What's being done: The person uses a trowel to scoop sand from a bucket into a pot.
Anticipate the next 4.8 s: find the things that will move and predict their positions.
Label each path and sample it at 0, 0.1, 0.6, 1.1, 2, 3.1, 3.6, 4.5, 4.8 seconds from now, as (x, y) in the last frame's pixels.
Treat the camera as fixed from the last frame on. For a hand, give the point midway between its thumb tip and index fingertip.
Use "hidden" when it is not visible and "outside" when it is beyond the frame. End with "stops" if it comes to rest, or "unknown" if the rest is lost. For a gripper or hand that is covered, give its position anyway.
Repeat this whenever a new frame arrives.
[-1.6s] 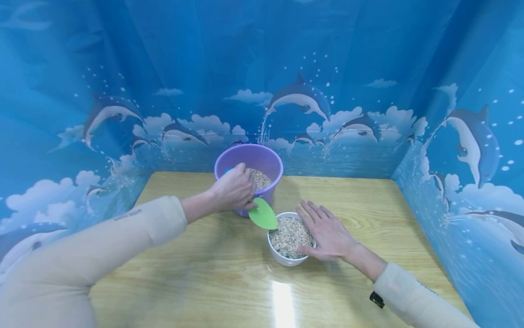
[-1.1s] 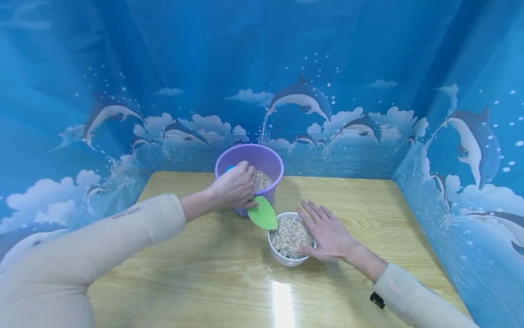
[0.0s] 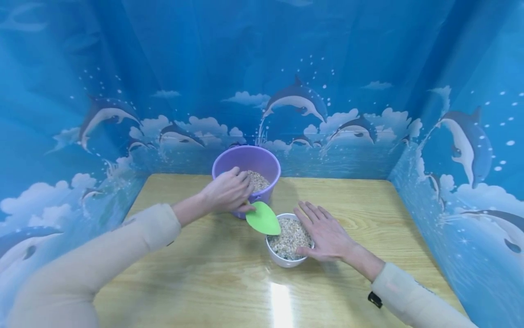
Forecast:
green toy trowel: (259, 214) (259, 214) (259, 211) (257, 202) (251, 177) (248, 170) (245, 171) (237, 170) (234, 170)
left hand: (248, 201) (248, 202) (247, 199) (243, 190) (234, 170) (235, 163) (232, 161) (228, 159) (227, 158)
right hand: (294, 229) (294, 229) (291, 219) (288, 206) (275, 176) unknown

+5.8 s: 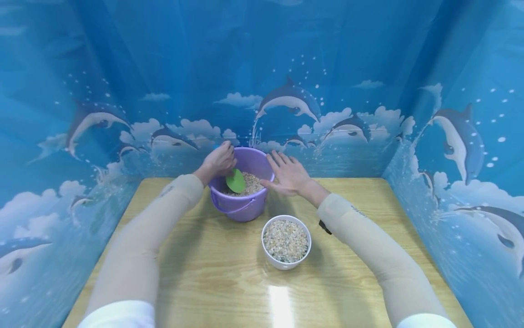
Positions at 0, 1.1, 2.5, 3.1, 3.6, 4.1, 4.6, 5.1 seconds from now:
green toy trowel: (234, 178) (238, 183) (244, 182) (245, 176) (244, 173) (238, 171) stops

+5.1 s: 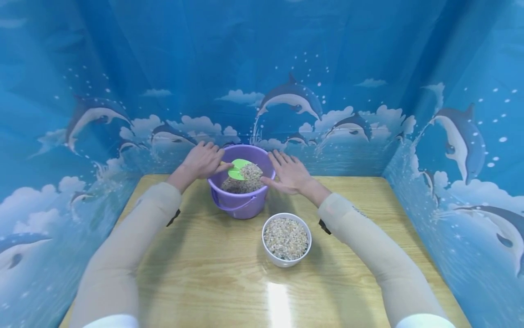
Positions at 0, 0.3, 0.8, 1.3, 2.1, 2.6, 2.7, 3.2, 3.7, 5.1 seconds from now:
green toy trowel: (239, 169) (239, 169) (241, 170) (242, 171) (253, 182) (260, 192) (260, 193) (268, 205) (271, 211) (274, 222)
left hand: (225, 161) (225, 161) (226, 162) (227, 165) (238, 174) (244, 183) (246, 184) (255, 192) (261, 197) (267, 208)

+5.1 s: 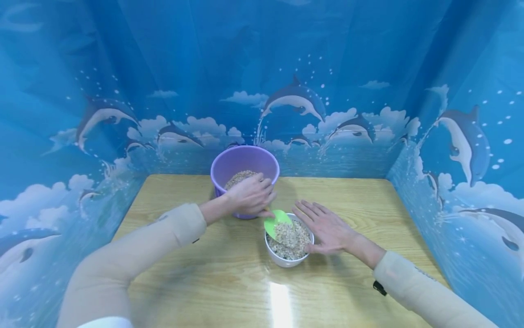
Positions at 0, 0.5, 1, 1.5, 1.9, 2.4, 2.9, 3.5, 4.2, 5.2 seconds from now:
green toy trowel: (277, 221) (277, 220) (279, 220) (285, 218) (287, 218) (286, 216) (280, 214) (274, 212) (265, 205) (248, 178)
left hand: (269, 208) (271, 207) (271, 205) (278, 203) (280, 202) (280, 198) (274, 196) (263, 197) (253, 191) (231, 170)
right hand: (297, 228) (296, 228) (296, 228) (298, 228) (298, 227) (298, 228) (297, 228) (296, 228) (293, 217) (278, 183)

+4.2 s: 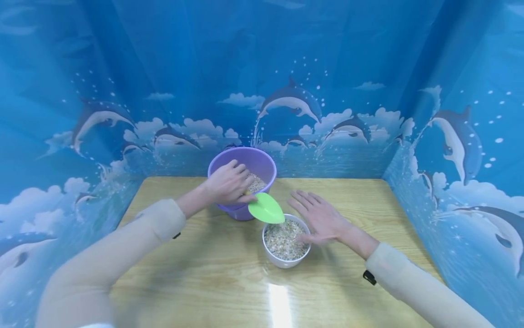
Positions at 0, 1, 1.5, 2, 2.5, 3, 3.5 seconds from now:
green toy trowel: (263, 206) (245, 180) (241, 173) (243, 175) (245, 179) stops
left hand: (251, 192) (229, 172) (226, 165) (229, 167) (233, 170) (235, 173) (237, 173)
right hand: (290, 217) (275, 184) (265, 173) (263, 171) unknown

